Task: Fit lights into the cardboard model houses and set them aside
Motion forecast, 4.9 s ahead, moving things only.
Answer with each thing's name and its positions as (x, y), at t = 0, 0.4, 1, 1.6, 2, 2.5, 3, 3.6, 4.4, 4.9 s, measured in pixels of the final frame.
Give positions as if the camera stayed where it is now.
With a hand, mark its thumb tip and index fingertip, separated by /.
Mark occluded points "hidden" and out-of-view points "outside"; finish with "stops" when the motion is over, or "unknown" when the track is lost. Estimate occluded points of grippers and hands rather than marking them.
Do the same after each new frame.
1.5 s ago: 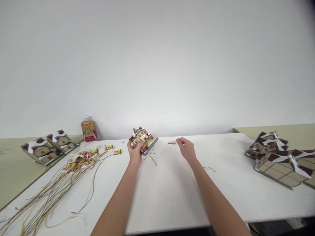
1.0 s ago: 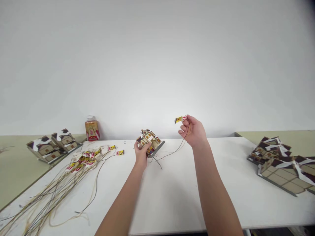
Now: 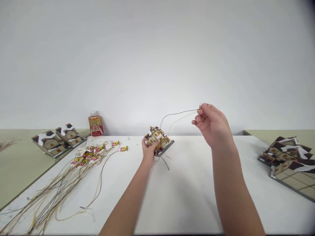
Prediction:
cardboard model house: (159, 141) (161, 142) (162, 142) (164, 143) (164, 143) (165, 143) (163, 142) (160, 141) (162, 142) (164, 143)
yellow and red striped light piece with wires: hidden hidden hidden hidden hidden hidden hidden (169, 128) (166, 143) (165, 142)
left hand: (160, 140)/(149, 135) (161, 141)/(151, 137) (162, 141)/(152, 136) (164, 142)/(154, 136) (165, 143)/(154, 137) (166, 143)/(155, 137) (163, 141)/(153, 138) (161, 140)/(151, 138) (162, 141)/(154, 138) (163, 142)/(157, 139)
right hand: (202, 104)/(202, 112) (200, 108)/(200, 113) (191, 110)/(193, 115) (193, 109)/(194, 113) (190, 111)/(190, 115) (187, 113)/(186, 116) (184, 116)/(186, 119) (173, 131)/(174, 134) (171, 137)/(172, 139) (170, 138)/(169, 136)

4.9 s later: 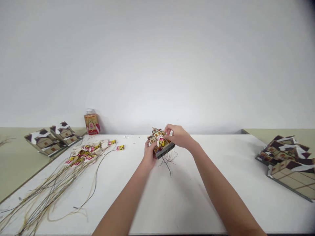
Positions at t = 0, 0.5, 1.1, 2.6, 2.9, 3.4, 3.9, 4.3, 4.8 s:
left hand: (159, 141)/(153, 138) (159, 141)/(153, 137) (162, 142)/(153, 137) (164, 144)/(153, 136) (165, 146)/(151, 136) (164, 146)/(151, 135) (165, 147)/(154, 133) (164, 143)/(157, 136) (161, 141)/(158, 138)
right hand: (166, 137)/(165, 135) (162, 140)/(161, 140) (170, 143)/(172, 144) (167, 144)/(169, 140) (167, 144)/(167, 134) (166, 144)/(166, 133) (164, 143)/(163, 134) (164, 146)/(164, 135) (161, 142)/(163, 138)

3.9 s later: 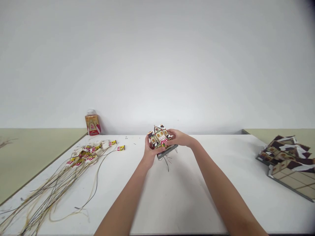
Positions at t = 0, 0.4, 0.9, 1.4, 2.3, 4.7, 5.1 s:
cardboard model house: (161, 141) (162, 142) (161, 143) (159, 145) (159, 147) outside hidden
yellow and red striped light piece with wires: (163, 141) (164, 144) (162, 144) (159, 144) (160, 147) hidden hidden
left hand: (166, 147)/(154, 133) (164, 144)/(157, 136) (162, 142)/(159, 139) (159, 140)/(162, 141) (160, 141)/(161, 143) (76, 155)/(61, 146) (121, 151)/(120, 146)
right hand: (165, 143)/(163, 134) (164, 146)/(164, 136) (161, 142)/(164, 139) (157, 141)/(160, 145) (156, 144)/(158, 146) unknown

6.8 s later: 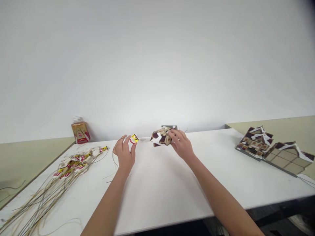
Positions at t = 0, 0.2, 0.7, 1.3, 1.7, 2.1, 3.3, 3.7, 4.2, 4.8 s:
cardboard model house: (164, 136) (163, 143) (158, 150) (159, 156) (158, 155) stops
yellow and red striped light piece with wires: (134, 140) (139, 140) (148, 144) (151, 146) (166, 159) (177, 170) (192, 189) (193, 192) (193, 193) (190, 187)
left hand: (135, 142)/(130, 136) (140, 144)/(136, 137) (149, 149)/(148, 142) (151, 149)/(151, 144) (164, 162)/(166, 151) (174, 175)/(177, 163) (185, 186)/(189, 181) (185, 188)/(189, 184) (186, 191)/(190, 185) (186, 188)/(188, 178)
right hand: (173, 139)/(169, 132) (170, 145)/(166, 139) (164, 152)/(158, 149) (162, 170)/(159, 154) (171, 150)/(166, 146) (169, 153)/(164, 149) unknown

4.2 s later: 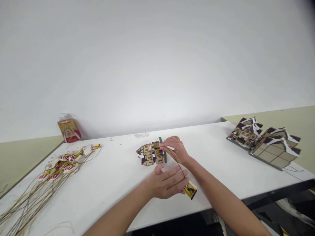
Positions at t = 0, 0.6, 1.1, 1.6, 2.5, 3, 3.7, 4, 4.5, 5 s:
yellow and red striped light piece with wires: (189, 190) (186, 183) (172, 164) (148, 142) (147, 140) (154, 144) (155, 145) stops
left hand: (182, 188)/(187, 182) (182, 185)/(184, 174) (169, 168)/(169, 157) (150, 147)/(148, 140) (148, 145)/(147, 140) (155, 148)/(153, 144) stops
right hand: (161, 148)/(160, 148) (159, 148)/(158, 150) (159, 158)/(152, 149) (169, 142)/(167, 140) (171, 140)/(172, 146) (186, 128)/(187, 134) (165, 145)/(162, 141) (164, 148)/(160, 144) stops

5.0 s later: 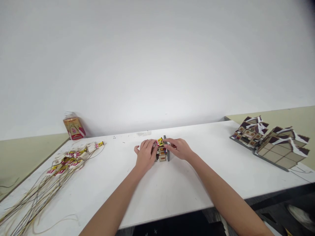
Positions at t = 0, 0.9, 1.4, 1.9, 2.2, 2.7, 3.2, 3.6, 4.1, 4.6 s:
cardboard model house: (157, 149) (158, 150) (158, 150) (159, 150) (158, 150) (158, 150) (158, 149) (156, 150) (155, 149) (115, 134)
yellow and red striped light piece with wires: (159, 142) (159, 143) (160, 143) (160, 143) (159, 143) (160, 143) (160, 143) (158, 143) (157, 144) (118, 130)
left hand: (156, 146)/(157, 142) (156, 145)/(158, 141) (153, 147)/(159, 144) (153, 149)/(159, 147) (153, 149)/(159, 147) (155, 149)/(158, 147) (156, 150)/(157, 143) (146, 140)/(141, 137) (155, 160)/(150, 139) (114, 145)/(104, 130)
right hand: (166, 145)/(163, 142) (166, 146)/(163, 145) (164, 150)/(164, 144) (161, 157)/(163, 147) (161, 157)/(162, 146) (161, 157)/(164, 148) (160, 159)/(164, 147) (162, 157)/(163, 134) (164, 160)/(166, 130) (163, 161)/(161, 138)

